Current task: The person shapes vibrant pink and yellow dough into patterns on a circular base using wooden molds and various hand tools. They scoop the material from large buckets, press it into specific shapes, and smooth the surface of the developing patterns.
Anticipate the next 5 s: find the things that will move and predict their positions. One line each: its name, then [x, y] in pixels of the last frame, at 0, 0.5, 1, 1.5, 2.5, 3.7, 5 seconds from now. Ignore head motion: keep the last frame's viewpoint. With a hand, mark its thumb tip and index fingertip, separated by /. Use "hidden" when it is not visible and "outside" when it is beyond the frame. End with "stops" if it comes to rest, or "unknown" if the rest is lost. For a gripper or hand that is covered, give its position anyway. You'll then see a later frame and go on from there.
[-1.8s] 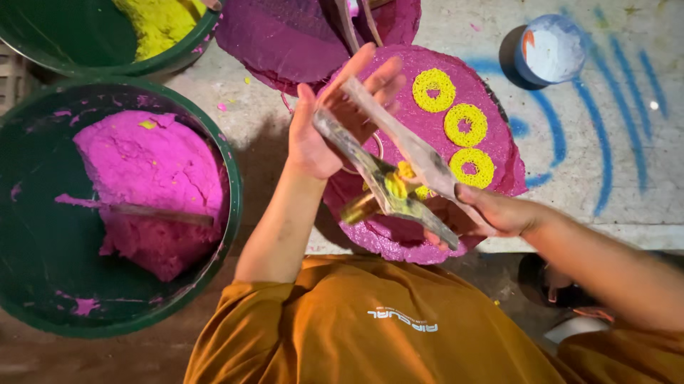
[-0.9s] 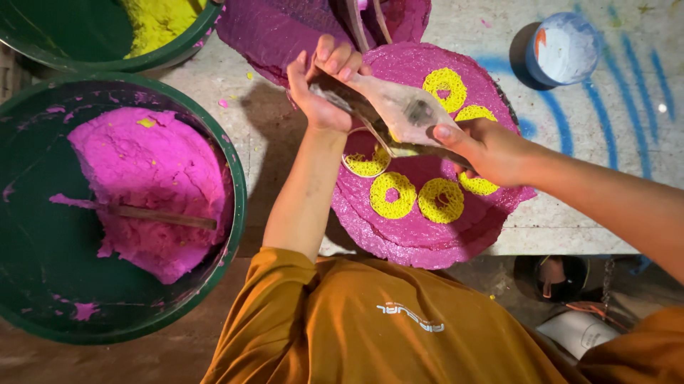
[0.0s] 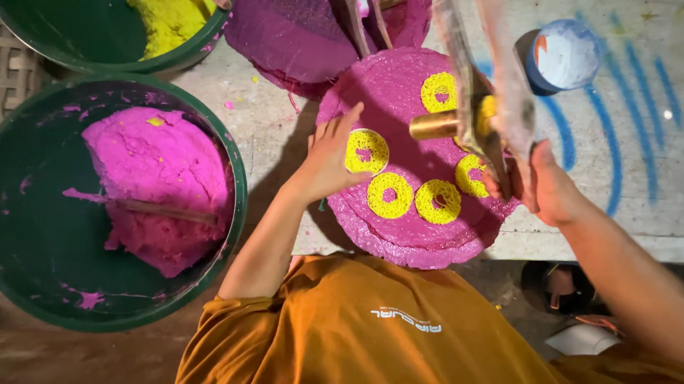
wooden dough press with brass nozzle, yellow-stained: [492, 115] [588, 149] [604, 176] [587, 183] [472, 137] [477, 146] [629, 222]
thin white ring mold: [364, 153] [419, 140] [442, 159] [442, 159] [442, 159] [442, 159] [433, 160]
left hand: [365, 179]/[354, 110] [409, 174]/[413, 103] [349, 165]/[360, 155] [355, 161]/[371, 144] [377, 56]/[402, 77] [399, 69]/[425, 88] [405, 186]/[427, 172]
right hand: [555, 146]/[489, 161] [643, 206]/[550, 194] [646, 240]/[554, 207] [625, 240]/[538, 212] [506, 143]/[509, 187] [520, 159]/[515, 190] [633, 271]/[567, 246]

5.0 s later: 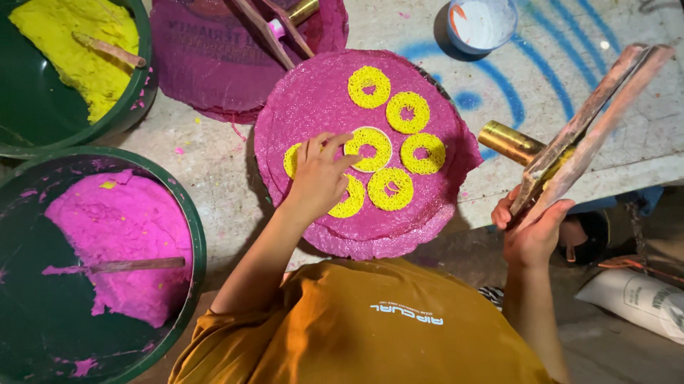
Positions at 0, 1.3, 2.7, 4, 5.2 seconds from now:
wooden dough press with brass nozzle, yellow-stained: [564, 158] [408, 182] outside outside outside
thin white ring mold: [368, 149] [320, 100] stops
wooden spatula, yellow-stained: [110, 50] [110, 50] [80, 30] [127, 93] [154, 139]
left hand: [341, 180]/[359, 163] [384, 232]/[404, 160] outside outside [3, 191]/outside
right hand: [579, 205]/[518, 197] [452, 247]/[452, 212] [27, 56]/outside outside/[6, 95] outside

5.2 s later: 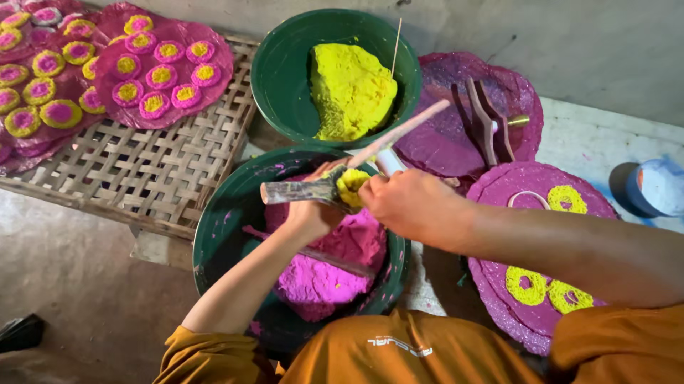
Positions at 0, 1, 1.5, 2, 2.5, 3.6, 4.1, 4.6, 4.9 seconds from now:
wooden dough press with brass nozzle, yellow-stained: [353, 179] [307, 103] [413, 137] [480, 299] [660, 309] outside [633, 296] [602, 241] [618, 240]
thin white ring mold: [528, 205] [528, 205] [528, 205] [528, 205] [528, 205] [549, 249] [597, 258] stops
wooden spatula, yellow-stained: [401, 187] [357, 157] [340, 116] stops
round pink plastic base sheet: [550, 256] [550, 256] [550, 256] [550, 256] [573, 267] [632, 284] stops
left hand: [359, 197]/[356, 159] [314, 126]/[306, 93] [387, 191]/[408, 174] [463, 302]/[457, 286] [589, 302]/[607, 279] [535, 274]/[537, 223] [566, 204]/[628, 200] [519, 174]/[531, 187] [537, 180]/[546, 188]
right hand: [379, 201]/[378, 193] [376, 182]/[373, 161] [493, 99]/[441, 59] [546, 344]/[570, 342] outside/[628, 340] outside/[659, 315] [667, 307]/[613, 331] [647, 260]/[629, 299] [663, 258]/[650, 290]

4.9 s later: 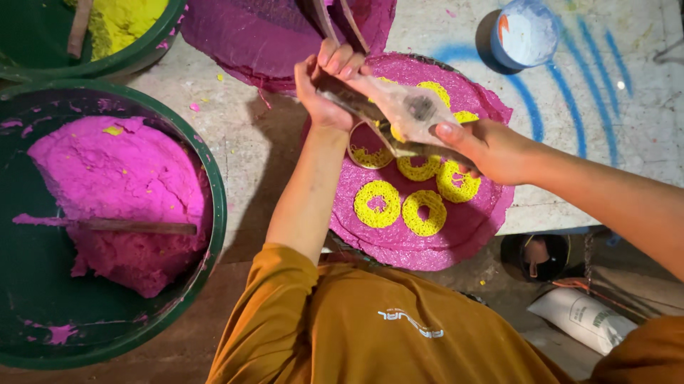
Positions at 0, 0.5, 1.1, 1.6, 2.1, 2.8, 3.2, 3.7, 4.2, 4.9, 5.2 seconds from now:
wooden dough press with brass nozzle, yellow-stained: [406, 114] [394, 115] [556, 156] [598, 221] [640, 227] [585, 215] [532, 207] [490, 205] [458, 210] [328, 153] [336, 162]
thin white ring mold: [371, 146] [371, 146] [371, 147] [327, 187] [329, 183] [332, 178] [335, 177] [338, 178] [337, 178] [322, 185] [322, 185]
left hand: [311, 57]/[323, 66] [294, 39]/[309, 53] [370, 177]/[363, 109] [331, 210]/[308, 146] [363, 165]/[375, 145] [337, 207]/[322, 137] [340, 205]/[325, 140] [342, 210]/[328, 140] [343, 210]/[326, 139] [201, 110]/[234, 126] [238, 124]/[259, 136]
right hand: [442, 125]/[450, 160] [430, 126]/[435, 163] [577, 178]/[499, 173] [593, 213]/[510, 200] [594, 227]/[512, 200] [579, 223]/[506, 195] [560, 212]/[489, 185] [535, 210]/[467, 191] [525, 212]/[461, 197] [368, 156]/[387, 176] [377, 160]/[404, 179]

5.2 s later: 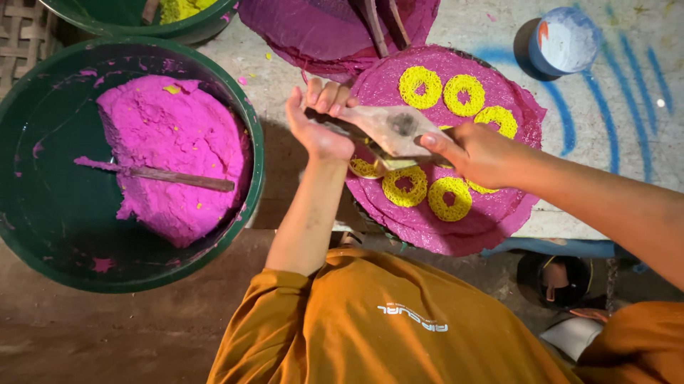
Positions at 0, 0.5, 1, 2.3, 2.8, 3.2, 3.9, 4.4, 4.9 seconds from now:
wooden dough press with brass nozzle, yellow-stained: [392, 131] [375, 122] [484, 82] [312, 12] stops
wooden dough press with brass nozzle, pink-stained: [379, 13] [379, 13] [379, 13] outside [439, 21] [428, 111] [433, 126] [475, 114] [493, 101]
thin white ring mold: [369, 157] [369, 157] [367, 146] [309, 72] [342, 24] outside stops
left hand: [296, 89]/[313, 104] [273, 72]/[294, 92] [373, 174]/[353, 107] [302, 87]/outside outside [337, 4]/[363, 27] [336, 21]/[365, 46] [385, 15]/[404, 40] outside/[428, 7]
right hand: [424, 139]/[444, 164] [406, 134]/[406, 138] [541, 109]/[501, 141] outside [489, 79]/[434, 100] [466, 135]/[446, 180] [463, 139]/[451, 170] [495, 132]/[482, 160] [516, 120]/[485, 154]

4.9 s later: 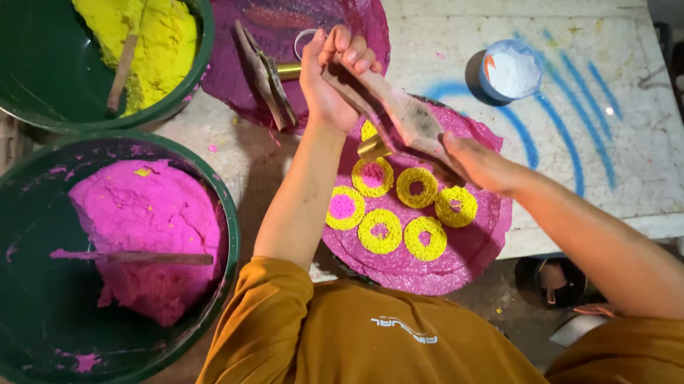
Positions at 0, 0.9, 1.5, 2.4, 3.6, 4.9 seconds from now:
wooden dough press with brass nozzle, pink-stained: [408, 126] [428, 111] [443, 110] outside outside outside
wooden spatula, pink-stained: [139, 257] [139, 257] [139, 257] [139, 257] [83, 237] [78, 271]
left hand: [317, 40]/[335, 57] [340, 20]/[370, 39] [361, 44]/[380, 63] [278, 381]/[297, 341] outside outside
right hand: [446, 135]/[432, 169] [460, 123]/[443, 156] [468, 124]/[462, 141] outside/[312, 316] [124, 245]/[104, 229] [86, 261]/[91, 256]

